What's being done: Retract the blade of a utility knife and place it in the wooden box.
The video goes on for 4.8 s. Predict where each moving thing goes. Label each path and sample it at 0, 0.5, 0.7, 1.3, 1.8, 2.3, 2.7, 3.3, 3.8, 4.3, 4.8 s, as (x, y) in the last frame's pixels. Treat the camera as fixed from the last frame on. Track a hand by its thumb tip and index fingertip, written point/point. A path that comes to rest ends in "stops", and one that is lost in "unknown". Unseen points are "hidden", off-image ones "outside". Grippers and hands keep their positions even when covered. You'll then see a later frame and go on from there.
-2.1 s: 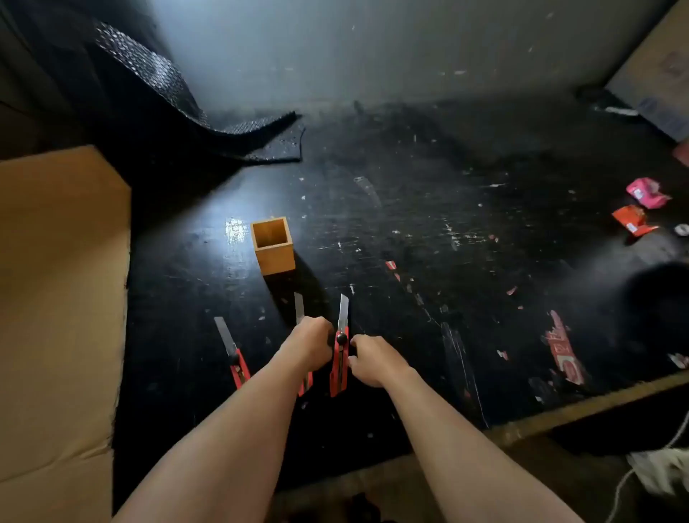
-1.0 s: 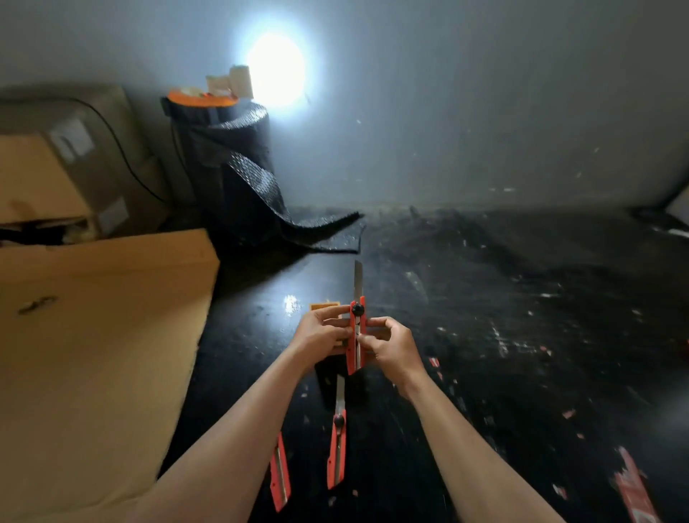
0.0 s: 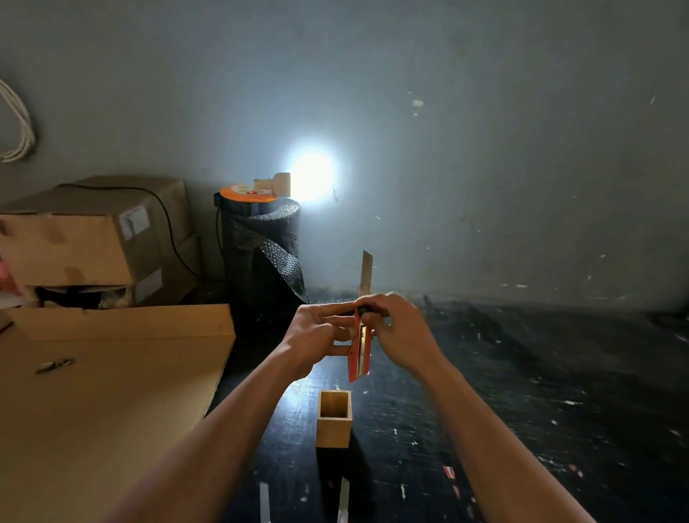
red utility knife: (361, 334) (359, 319) (359, 317) (362, 305) (360, 303) (358, 305) (353, 311) (348, 335) (344, 367) (337, 394) (343, 399)
left hand: (348, 329)/(360, 311) (347, 319)/(358, 296) (349, 315)/(357, 292) (352, 311)/(360, 282) (351, 309)/(357, 279) (351, 310)/(355, 282) (345, 312)/(349, 287) (342, 341)/(348, 315) (338, 398)/(320, 370) (333, 417)/(319, 386) (326, 411)/(312, 386)
right hand: (365, 310)/(357, 302) (364, 317)/(358, 306) (360, 322)/(354, 306) (357, 329)/(364, 317) (352, 330)/(359, 312) (353, 333)/(353, 322) (348, 338)/(350, 329) (348, 320)/(353, 307) (346, 359)/(348, 353) (342, 386)/(341, 384) (355, 380)/(358, 366)

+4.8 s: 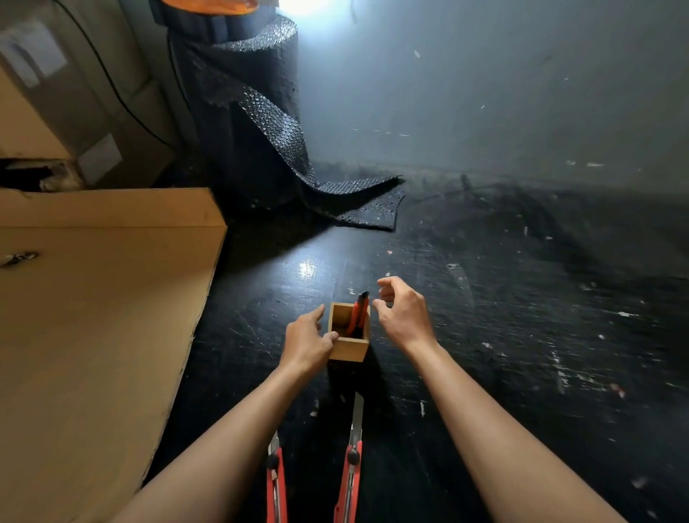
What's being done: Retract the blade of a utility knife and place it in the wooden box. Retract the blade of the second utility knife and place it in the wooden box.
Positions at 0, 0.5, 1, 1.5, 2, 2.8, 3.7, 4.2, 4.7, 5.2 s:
red utility knife: (351, 470) (351, 470) (356, 521) (372, 474) (405, 388) (416, 286) (416, 269) (401, 265) (394, 267) (393, 265)
left hand: (337, 334)/(321, 302) (344, 438)/(341, 407) (347, 506)/(354, 481) (358, 438)/(362, 416) (371, 337)/(388, 293) (368, 267)/(398, 224) (372, 248)/(396, 208) (380, 227)/(399, 206) (376, 235)/(392, 212) (379, 234)/(392, 211)
right hand: (375, 300)/(380, 283) (375, 420)/(379, 399) (354, 520)/(353, 503) (366, 452)/(368, 437) (402, 291)/(404, 254) (424, 215)/(405, 193) (412, 253)/(398, 231) (401, 265)/(388, 229) (391, 314)/(377, 288) (378, 311)/(388, 292)

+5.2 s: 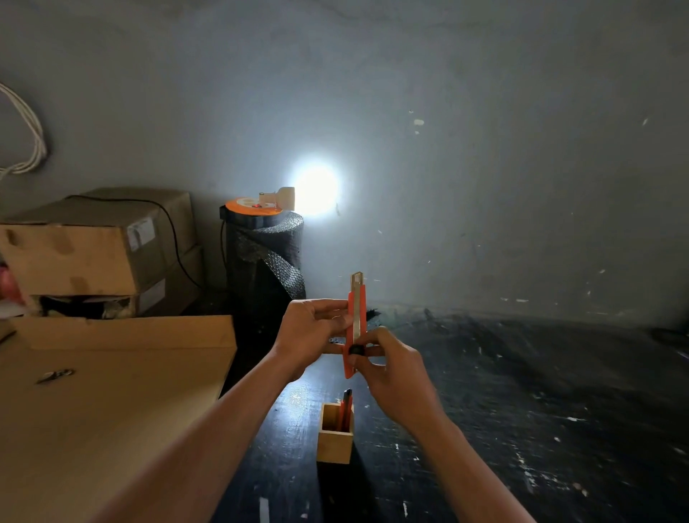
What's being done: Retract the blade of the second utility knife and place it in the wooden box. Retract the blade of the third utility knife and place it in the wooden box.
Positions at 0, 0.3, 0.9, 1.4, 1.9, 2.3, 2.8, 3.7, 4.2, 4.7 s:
red utility knife: (355, 325) (355, 323) (352, 332) (348, 369) (340, 382) (329, 401) (333, 406) stops
red utility knife: (264, 511) (264, 511) (264, 511) (264, 511) (264, 511) (264, 511) (264, 511) (264, 511) outside (311, 437)
left hand: (351, 318)/(356, 307) (350, 317)/(356, 305) (346, 329)/(351, 317) (340, 368)/(348, 355) (329, 410)/(319, 389) (328, 424)/(315, 402) (323, 423)/(321, 407) outside outside (307, 455)/(312, 436)
right hand: (351, 354)/(355, 342) (350, 356)/(350, 342) (347, 366)/(350, 354) (352, 349)/(357, 341) (341, 366)/(345, 363) (332, 385)/(335, 382) (341, 381)/(340, 378) outside outside (318, 462)/(320, 445)

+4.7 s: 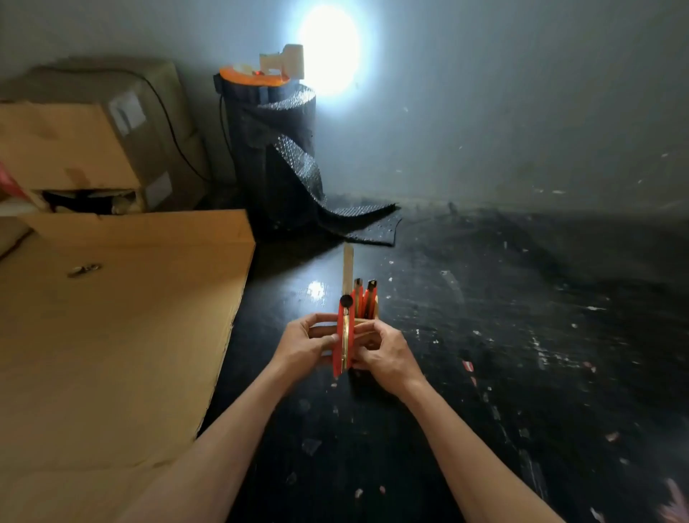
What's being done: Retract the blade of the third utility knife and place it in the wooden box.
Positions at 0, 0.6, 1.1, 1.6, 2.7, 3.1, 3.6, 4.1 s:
red utility knife: (344, 326) (385, 237) (386, 234) (397, 223) (390, 228) (383, 231) (379, 258) (373, 272)
left hand: (337, 340)/(341, 324) (373, 256)/(381, 236) (376, 248)/(379, 226) (384, 240)/(393, 215) (376, 249)/(385, 224) (371, 250)/(378, 227) (366, 277)/(373, 260) (355, 307)/(343, 291)
right hand: (349, 346)/(350, 332) (383, 242)/(379, 226) (384, 272)/(379, 252) (384, 261)/(392, 248) (379, 265)/(391, 257) (379, 272)/(373, 255) (381, 247)/(384, 235) (373, 273)/(378, 271)

